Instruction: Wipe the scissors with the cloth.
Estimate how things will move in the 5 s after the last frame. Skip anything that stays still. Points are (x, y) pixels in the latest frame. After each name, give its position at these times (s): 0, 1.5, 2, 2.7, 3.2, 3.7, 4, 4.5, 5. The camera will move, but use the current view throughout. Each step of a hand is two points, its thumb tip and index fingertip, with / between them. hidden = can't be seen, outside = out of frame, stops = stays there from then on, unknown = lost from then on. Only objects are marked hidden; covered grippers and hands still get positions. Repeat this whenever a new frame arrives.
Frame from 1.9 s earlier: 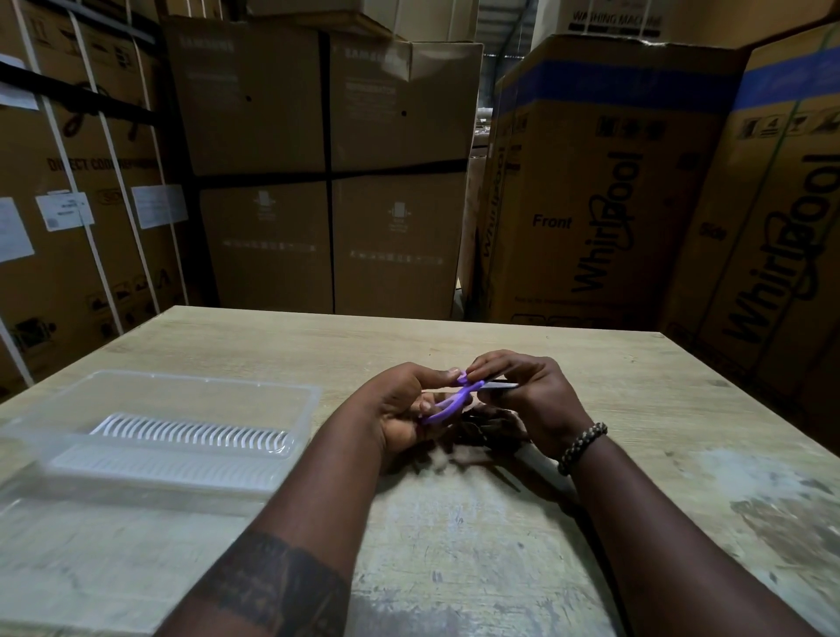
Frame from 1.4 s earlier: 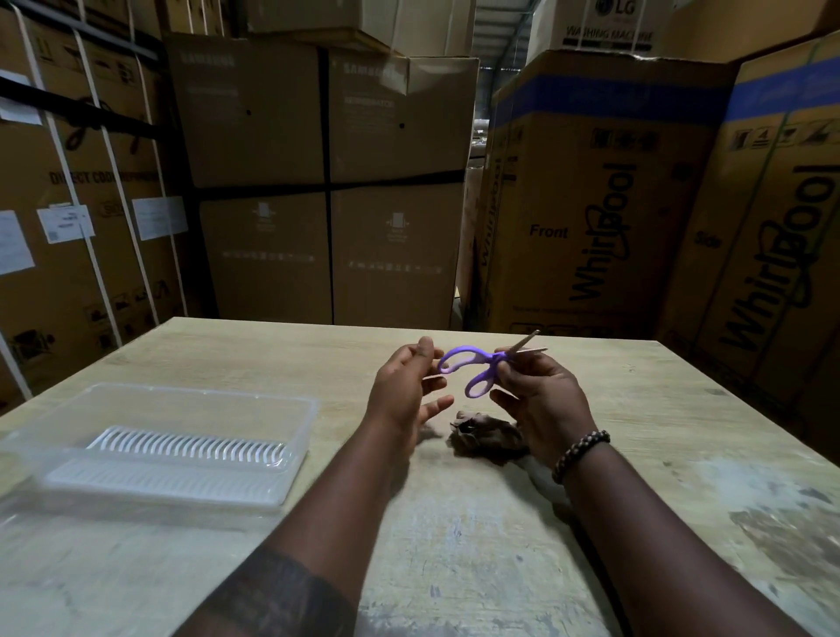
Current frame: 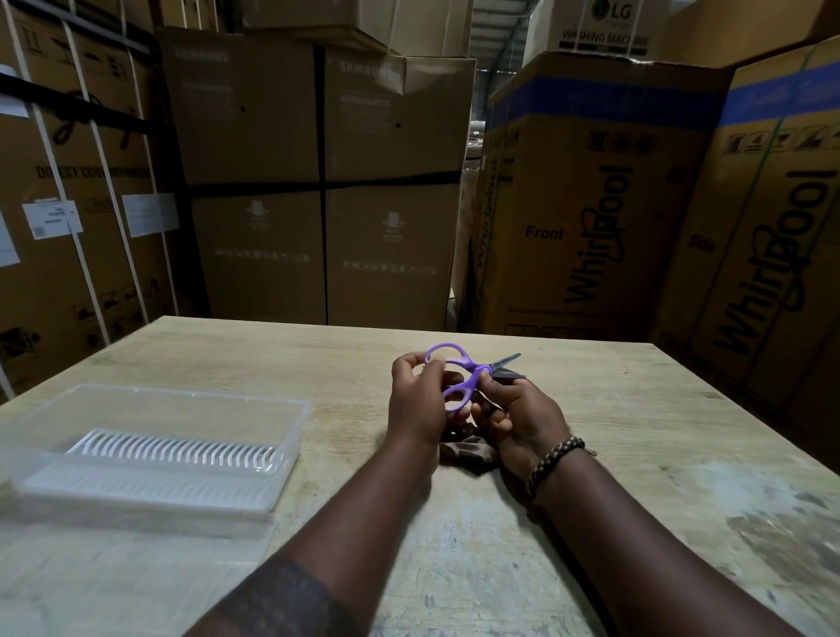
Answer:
purple-handled scissors: (474, 373) (458, 375) (437, 379) (435, 379) (437, 380) stops
small brown cloth: (470, 452) (470, 452) (461, 441) (486, 435) (490, 446) (491, 441) (491, 439) (490, 430) (479, 432)
left hand: (440, 362)/(437, 359) (412, 346)/(442, 355) (391, 350)/(422, 363) stops
right hand: (474, 379)/(478, 383) (461, 400)/(463, 383) (462, 417)/(499, 424) (517, 415)/(487, 419) (492, 427)/(484, 410) (506, 421)/(495, 427) (500, 438)/(499, 432) (482, 421)/(505, 428) (487, 434)/(499, 441)

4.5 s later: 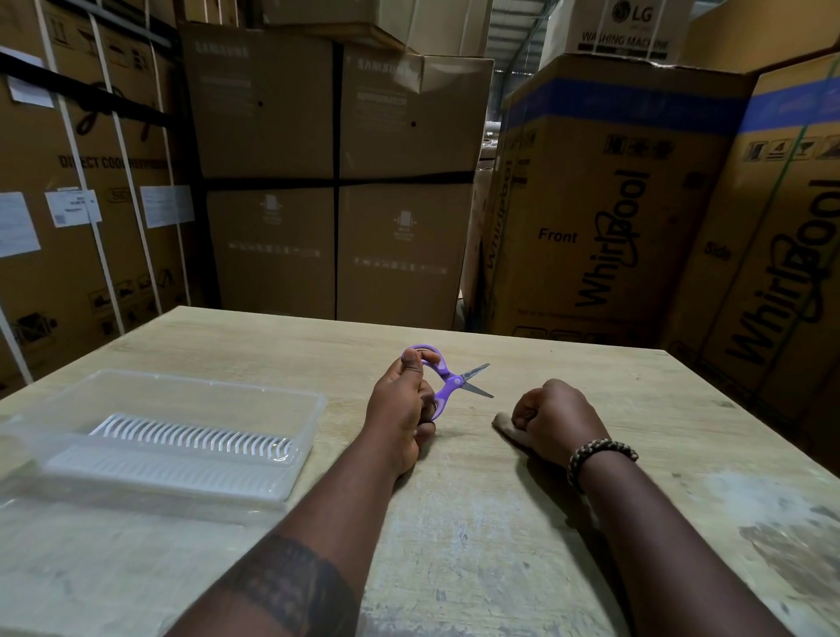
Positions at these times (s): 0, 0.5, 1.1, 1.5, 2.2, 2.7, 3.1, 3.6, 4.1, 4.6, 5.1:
purple-handled scissors: (451, 382) (453, 382) (452, 382) (453, 382) (454, 384) (454, 385) (456, 385) (457, 389) (459, 393) stops
small brown cloth: (509, 428) (499, 430) (515, 432) (529, 438) (532, 380) (543, 377) (533, 372) (489, 382) stops
left hand: (411, 350)/(441, 364) (411, 350)/(442, 364) (411, 351)/(441, 363) (410, 351)/(442, 364) (413, 352)/(443, 365) (414, 352)/(444, 366) (416, 352)/(445, 366) (422, 353)/(449, 368) (426, 355)/(451, 370) (431, 361)/(455, 374) (430, 362)/(454, 374)
right hand: (494, 420)/(517, 429) (498, 434)/(510, 441) (505, 434)/(490, 436) (536, 444)/(500, 425) (531, 398)/(540, 383) (540, 384)/(552, 373) (518, 387)/(513, 373) (471, 387)/(483, 387) (477, 380)/(479, 392) (476, 379)/(477, 400) (475, 381)/(474, 397)

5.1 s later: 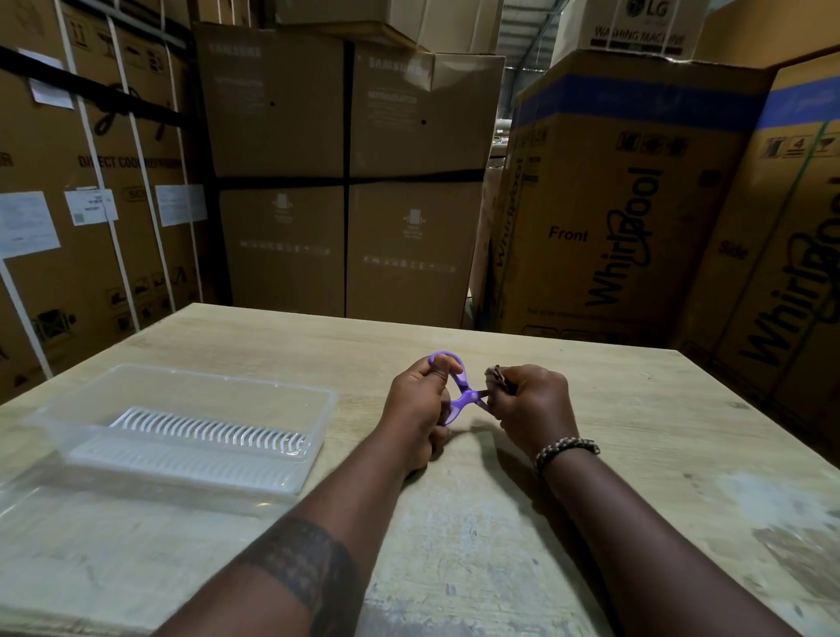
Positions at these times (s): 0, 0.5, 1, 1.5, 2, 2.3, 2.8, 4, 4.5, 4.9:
purple-handled scissors: (469, 395) (467, 396) (466, 391) (464, 383) (458, 382) (458, 384) (464, 392) (465, 392) (459, 376) (468, 374)
small brown cloth: (499, 381) (496, 383) (520, 380) (517, 373) (468, 400) (479, 404) (477, 408) (476, 416) (536, 382) (504, 402)
left hand: (441, 360)/(465, 372) (440, 361)/(462, 372) (432, 357)/(457, 369) (422, 349)/(452, 363) (420, 348)/(449, 362) (422, 348)/(449, 364) (432, 351)/(457, 368) (435, 353)/(459, 368) (415, 345)/(445, 357) (420, 343)/(451, 353)
right hand: (486, 379)/(485, 395) (486, 382)/(486, 396) (513, 382)/(509, 388) (508, 381)/(508, 378) (475, 397)/(474, 405) (489, 409)/(487, 413) (495, 415)/(488, 421) (488, 419)/(481, 422) (532, 393)/(529, 381) (515, 398)/(497, 380)

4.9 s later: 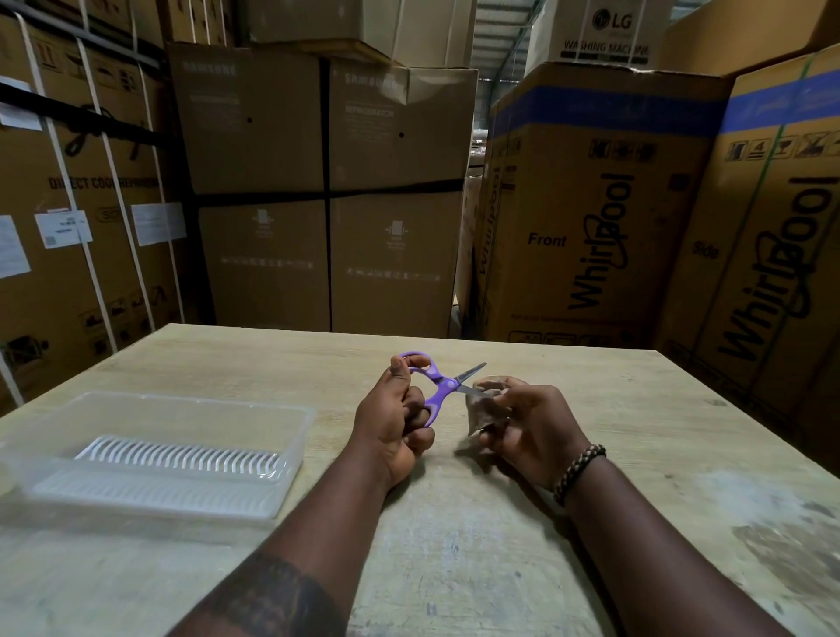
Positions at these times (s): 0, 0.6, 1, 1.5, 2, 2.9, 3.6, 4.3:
purple-handled scissors: (446, 385) (459, 394) (462, 396) (462, 411) (442, 391) (452, 403) (437, 379) (452, 403)
small brown cloth: (483, 411) (481, 416) (485, 418) (492, 434) (491, 429) (474, 387) (463, 393) (477, 395)
left hand: (397, 356)/(428, 364) (427, 374)/(439, 378) (431, 364)/(451, 398) (457, 382)/(472, 414) (429, 360)/(453, 389) (444, 373)/(452, 413) stops
right hand: (493, 407)/(475, 390) (467, 401)/(465, 400) (472, 404)/(468, 403) (472, 416)/(468, 418) (472, 391)/(470, 414) (462, 390)/(460, 390) (456, 400)/(454, 394) (470, 397)/(469, 393)

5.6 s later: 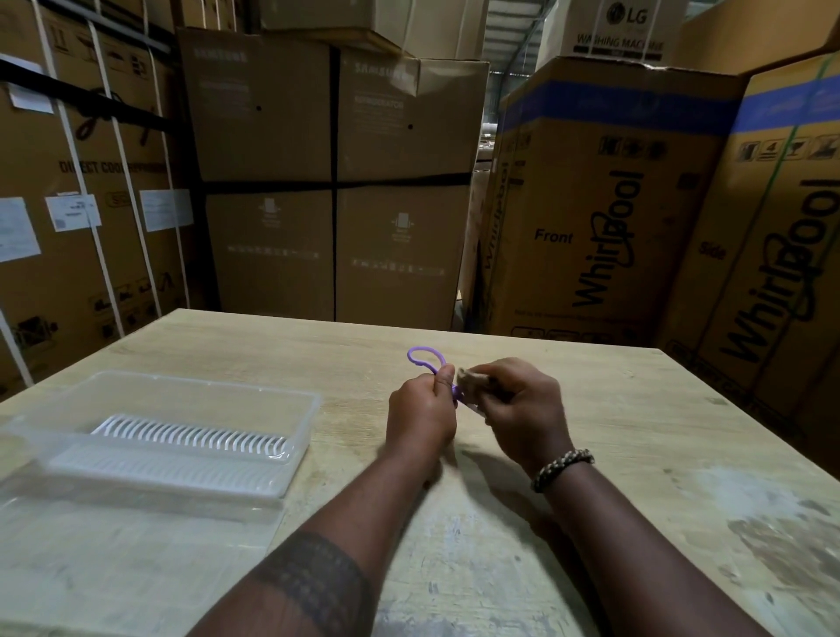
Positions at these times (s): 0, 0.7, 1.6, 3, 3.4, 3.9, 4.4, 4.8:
purple-handled scissors: (453, 391) (440, 372) (451, 388) (452, 387) (455, 389) (460, 393) stops
small brown cloth: (474, 386) (465, 392) (507, 384) (507, 372) (483, 378) (489, 384) (493, 382) (496, 384)
right hand: (471, 387)/(469, 379) (463, 393)/(475, 405) (503, 384)/(506, 390) (502, 368)/(504, 361) (466, 383)/(467, 369) (470, 386)/(478, 386) (471, 382)/(479, 384) (469, 384)/(485, 389)

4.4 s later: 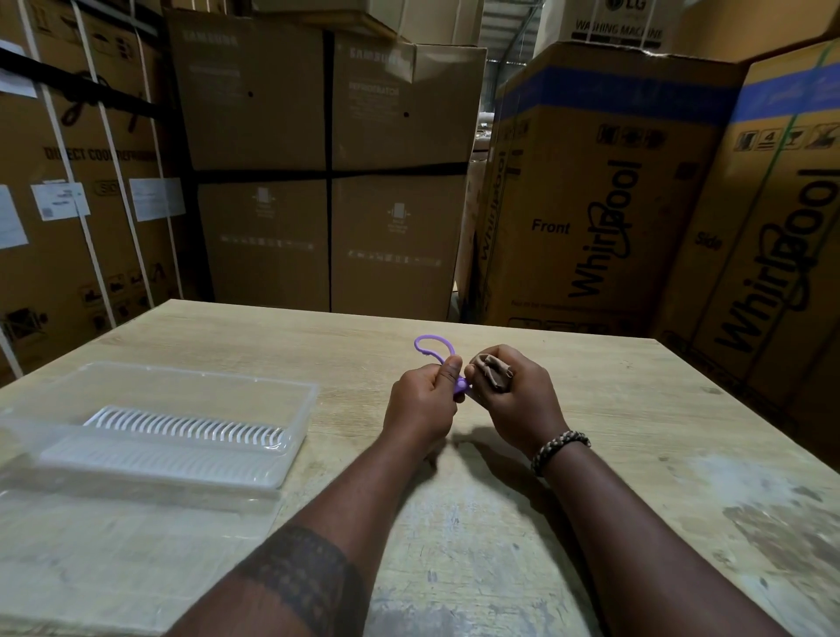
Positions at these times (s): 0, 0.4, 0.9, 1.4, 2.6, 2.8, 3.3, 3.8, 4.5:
purple-handled scissors: (459, 384) (460, 386) (461, 383) (462, 385) (458, 384) (459, 384) (458, 383) (457, 383) (449, 370)
right hand: (469, 371)/(478, 373) (468, 374)/(484, 379) (483, 374)/(478, 373) (484, 370)/(475, 379) (467, 379)/(489, 333) (470, 385)/(483, 338) (470, 381)/(489, 337) (472, 375)/(496, 335) (454, 363)/(470, 376)

